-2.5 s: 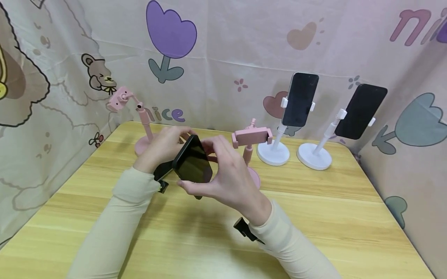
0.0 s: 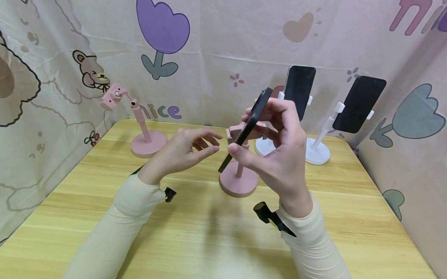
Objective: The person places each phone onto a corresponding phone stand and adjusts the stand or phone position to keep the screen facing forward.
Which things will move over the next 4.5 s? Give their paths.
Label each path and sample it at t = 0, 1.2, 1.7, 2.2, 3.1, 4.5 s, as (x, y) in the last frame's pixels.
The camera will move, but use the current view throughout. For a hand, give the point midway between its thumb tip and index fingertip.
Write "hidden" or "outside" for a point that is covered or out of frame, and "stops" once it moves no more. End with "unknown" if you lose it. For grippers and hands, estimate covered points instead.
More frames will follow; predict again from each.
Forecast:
black phone with dark frame: (247, 129) (260, 117) (263, 117) (262, 111) (271, 101) (263, 102)
pink phone stand: (240, 166) (240, 166) (240, 161) (240, 162) (240, 159) (236, 152)
left hand: (215, 146) (227, 144) (228, 144) (227, 144) (228, 144) (232, 137)
right hand: (239, 124) (255, 108) (258, 104) (256, 96) (266, 88) (252, 90)

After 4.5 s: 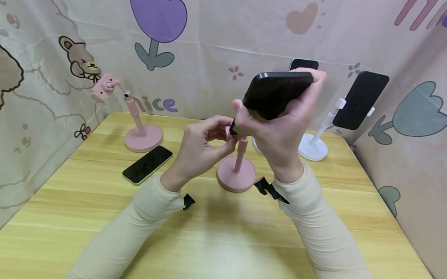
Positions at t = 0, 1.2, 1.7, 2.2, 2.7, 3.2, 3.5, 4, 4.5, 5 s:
black phone with dark frame: (269, 98) (258, 101) (256, 98) (255, 96) (254, 96) (255, 96) (254, 97) (255, 100) stops
right hand: (258, 85) (247, 82) (245, 78) (243, 78) (241, 81) (241, 81) (239, 84) (241, 89) (260, 72) (262, 77)

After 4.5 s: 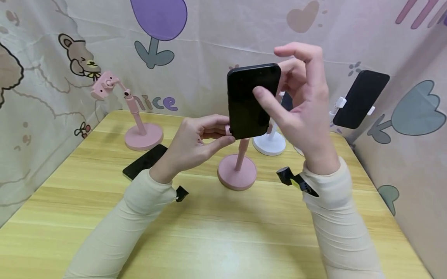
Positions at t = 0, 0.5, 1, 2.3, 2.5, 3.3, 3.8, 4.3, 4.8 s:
black phone with dark frame: (251, 100) (254, 102) (251, 113) (249, 118) (249, 118) (249, 116) (244, 112) (240, 110) (236, 109)
left hand: (232, 134) (230, 135) (230, 135) (228, 131) (227, 131) (229, 127) (222, 121) (218, 117) (214, 116)
right hand: (260, 71) (262, 75) (256, 91) (275, 95) (262, 116) (245, 139) (240, 141) (236, 141) (235, 139)

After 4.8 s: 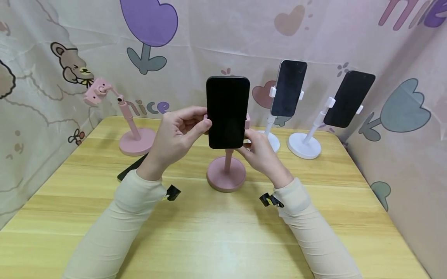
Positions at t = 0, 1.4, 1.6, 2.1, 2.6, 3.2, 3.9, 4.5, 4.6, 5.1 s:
black phone with dark frame: (227, 112) (222, 92) (222, 89) (217, 84) stops
pink phone stand: (229, 154) (222, 134) (222, 130) (218, 126) (216, 123) (214, 123) (214, 123) (209, 123) stops
left hand: (205, 119) (198, 118) (202, 122) (204, 126) (207, 129) (208, 134) (191, 133) (166, 129) (162, 130) (138, 133)
right hand: (228, 141) (221, 118) (221, 115) (218, 111) (216, 108) (216, 110) (219, 115) (209, 122) (206, 123) (188, 124)

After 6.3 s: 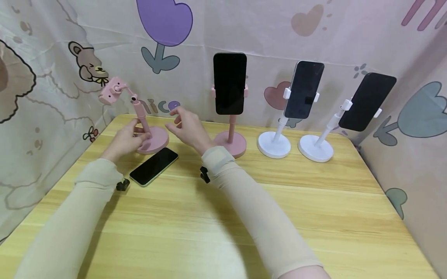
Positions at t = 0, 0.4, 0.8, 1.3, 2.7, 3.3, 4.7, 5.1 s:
pink phone stand: (140, 112) (142, 113) (148, 114) (155, 117) (174, 125) (185, 135) (220, 156) (229, 159)
black phone with pale green frame: (154, 167) (154, 167) (156, 168) (156, 171) (157, 176) (158, 179) (157, 183) (157, 183)
left hand: (141, 127) (140, 126) (147, 129) (154, 135) (169, 140) (175, 143) (190, 157) (192, 158)
right hand: (162, 119) (151, 117) (150, 117) (150, 119) (165, 123) (176, 127) (213, 148) (224, 146)

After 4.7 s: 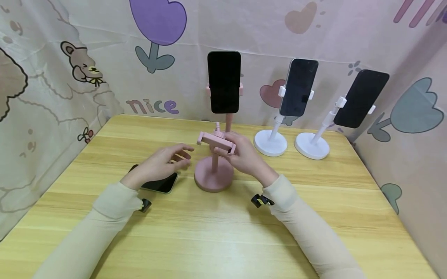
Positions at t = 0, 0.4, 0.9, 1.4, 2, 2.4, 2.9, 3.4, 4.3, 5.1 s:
pink phone stand: (216, 155) (225, 157) (236, 160) stops
black phone with pale green frame: (157, 182) (157, 182) (157, 182) (157, 182) (157, 182) (157, 182) (157, 182) (157, 182) (138, 179) (140, 179)
left hand: (186, 157) (189, 158) (188, 158) (186, 157) (169, 146) (163, 150) (152, 152) (131, 164) (117, 180) (124, 181)
right hand: (210, 147) (220, 145) (233, 153) (235, 154) (237, 183) (221, 205) (186, 200) (156, 190) (138, 183) (136, 185)

